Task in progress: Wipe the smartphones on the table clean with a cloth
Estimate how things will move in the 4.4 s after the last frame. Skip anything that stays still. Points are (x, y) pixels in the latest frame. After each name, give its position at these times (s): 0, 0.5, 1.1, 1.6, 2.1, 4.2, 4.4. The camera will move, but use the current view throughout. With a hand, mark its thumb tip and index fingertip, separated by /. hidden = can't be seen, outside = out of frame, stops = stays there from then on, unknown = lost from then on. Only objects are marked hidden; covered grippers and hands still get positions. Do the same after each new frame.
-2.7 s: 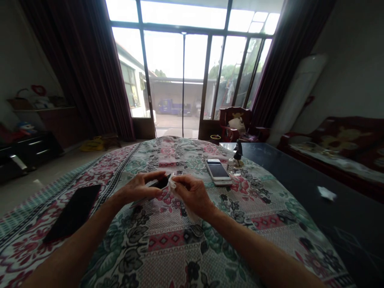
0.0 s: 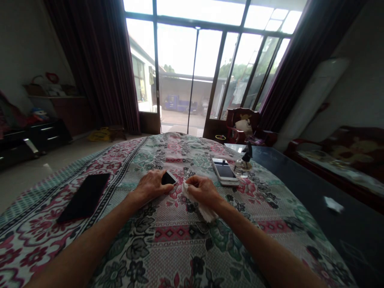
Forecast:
white smartphone: (167, 179) (164, 194) (175, 196) (179, 190) (179, 186) (201, 176) (220, 173)
white cloth: (199, 205) (197, 197) (194, 185) (189, 181) (189, 212) (201, 227) (201, 227)
left hand: (172, 185)/(168, 177) (161, 184)/(164, 181) (168, 217)/(179, 183) (178, 209)/(182, 182) (176, 206)/(182, 180) (198, 180)/(198, 177) (217, 176)/(215, 176)
right hand: (190, 186)/(185, 186) (191, 179)/(186, 177) (193, 177)/(189, 176) (193, 182)/(187, 178) (196, 209)/(186, 211) (206, 195)/(205, 179) (227, 189)/(224, 176)

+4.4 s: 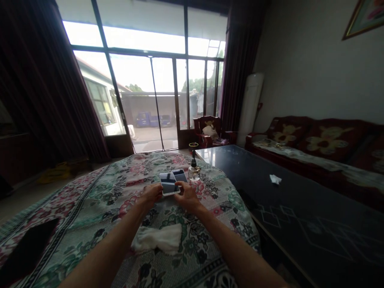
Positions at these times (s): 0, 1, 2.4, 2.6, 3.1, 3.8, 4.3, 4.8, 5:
white smartphone: (169, 183) (180, 178) stops
dark blue smartphone: (29, 250) (29, 250) (31, 244) (32, 245) (48, 237) (109, 218) (135, 209) stops
left hand: (165, 187)/(164, 187) (181, 186)/(180, 183) (50, 250)/(17, 248) (45, 251)/(21, 247) (44, 254)/(23, 247) (102, 237)/(98, 219) (140, 221)/(131, 208) (135, 227)/(131, 207) (134, 228)/(131, 208)
right hand: (176, 195)/(174, 184) (187, 188)/(186, 181) (92, 217)/(78, 217) (67, 222)/(55, 219) (69, 216)/(63, 213) (125, 196)/(120, 196) (148, 195)/(143, 193) (151, 200)/(146, 196) (150, 201)/(145, 196)

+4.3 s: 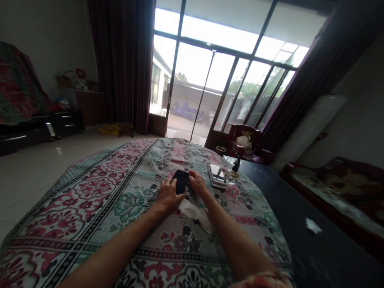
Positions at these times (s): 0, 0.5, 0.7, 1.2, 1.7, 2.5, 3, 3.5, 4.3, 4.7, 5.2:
white cloth: (194, 214) (194, 214) (194, 214) (194, 214) (203, 212) (176, 189) (179, 189) (179, 185) (179, 172) (178, 193) (178, 172)
left hand: (183, 194)/(176, 180) (177, 196)/(177, 180) (177, 196)/(177, 180) (175, 196)/(174, 180) (175, 197)/(172, 182) (169, 195)/(173, 183) (170, 195)/(171, 199) (171, 198)/(170, 202) stops
right hand: (190, 177)/(186, 173) (192, 182)/(188, 177) (192, 182)/(188, 176) (190, 195)/(190, 197) (186, 198)/(181, 199) (179, 188)/(175, 189) (182, 189)/(177, 189) (181, 185)/(175, 186) (180, 173)/(175, 173) (181, 192)/(173, 192) (181, 172)/(175, 173)

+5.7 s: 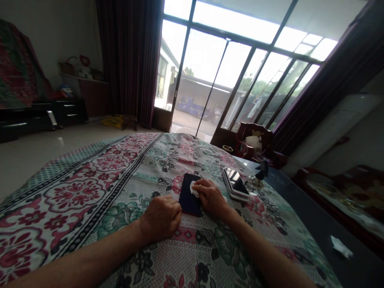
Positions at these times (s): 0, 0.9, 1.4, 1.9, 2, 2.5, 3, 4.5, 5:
dark blue smartphone: (190, 194) (190, 190) (190, 189) (190, 189) (190, 190) (191, 186) (191, 186) (192, 192) (194, 194)
white cloth: (194, 189) (195, 188) (192, 194) (190, 192) (192, 188) (188, 201) (188, 196) (187, 175) (190, 175)
left hand: (179, 212)/(177, 216) (182, 206)/(180, 202) (180, 205)/(182, 198) stops
right hand: (200, 191)/(190, 189) (199, 190)/(191, 186) (197, 197)/(191, 197) (194, 195)/(188, 195) (195, 190)/(189, 189) (194, 202)/(187, 203) (192, 201)/(187, 200) (190, 177)/(184, 177) (193, 175)/(189, 173)

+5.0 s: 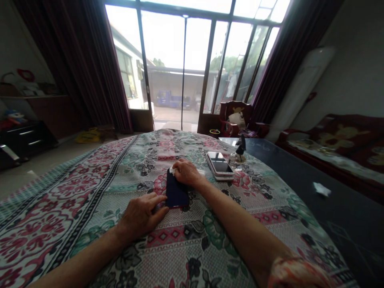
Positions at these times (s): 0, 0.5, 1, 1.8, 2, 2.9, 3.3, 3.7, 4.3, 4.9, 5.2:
dark blue smartphone: (177, 190) (173, 187) (175, 192) (174, 182) (175, 190) (177, 191) (174, 188) (176, 182) (177, 189) (175, 187) (175, 185)
white cloth: (173, 170) (170, 187) (167, 180) (167, 190) (169, 180) (167, 171) (169, 181) (170, 192) (176, 171) (181, 190) (176, 198)
right hand: (176, 170)/(172, 169) (175, 188)/(170, 190) (172, 180)/(167, 182) (171, 193)/(168, 196) (172, 180)/(167, 182) (170, 175)/(165, 177) (175, 192)/(167, 187) (177, 199)/(169, 202) (179, 180)/(172, 175) (188, 195)/(185, 203) (184, 202)/(179, 211)

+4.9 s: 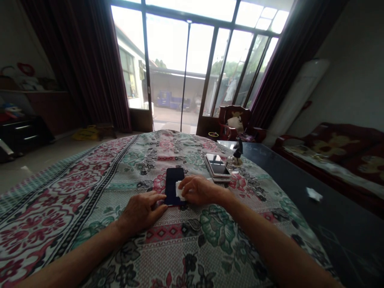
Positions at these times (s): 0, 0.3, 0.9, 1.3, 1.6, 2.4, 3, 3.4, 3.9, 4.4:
white cloth: (179, 190) (175, 196) (177, 195) (176, 194) (171, 196) (166, 206) (175, 201) (175, 189) (174, 176) (169, 170)
left hand: (166, 205)/(166, 198) (166, 205)/(165, 200) (164, 205)/(164, 203) (161, 204)/(164, 204) (154, 195)/(161, 192) (154, 195)/(163, 191) (155, 198)/(165, 195) (163, 202)/(168, 198) (165, 204)/(168, 201) (165, 203)/(167, 202)
right hand: (187, 195)/(183, 202) (183, 201)/(177, 210) (185, 200)/(179, 207) (182, 199)/(177, 207) (177, 205)/(171, 208) (178, 207)/(170, 216) (186, 200)/(176, 208) (182, 194)/(174, 197) (179, 179)/(172, 180) (172, 173)/(166, 174)

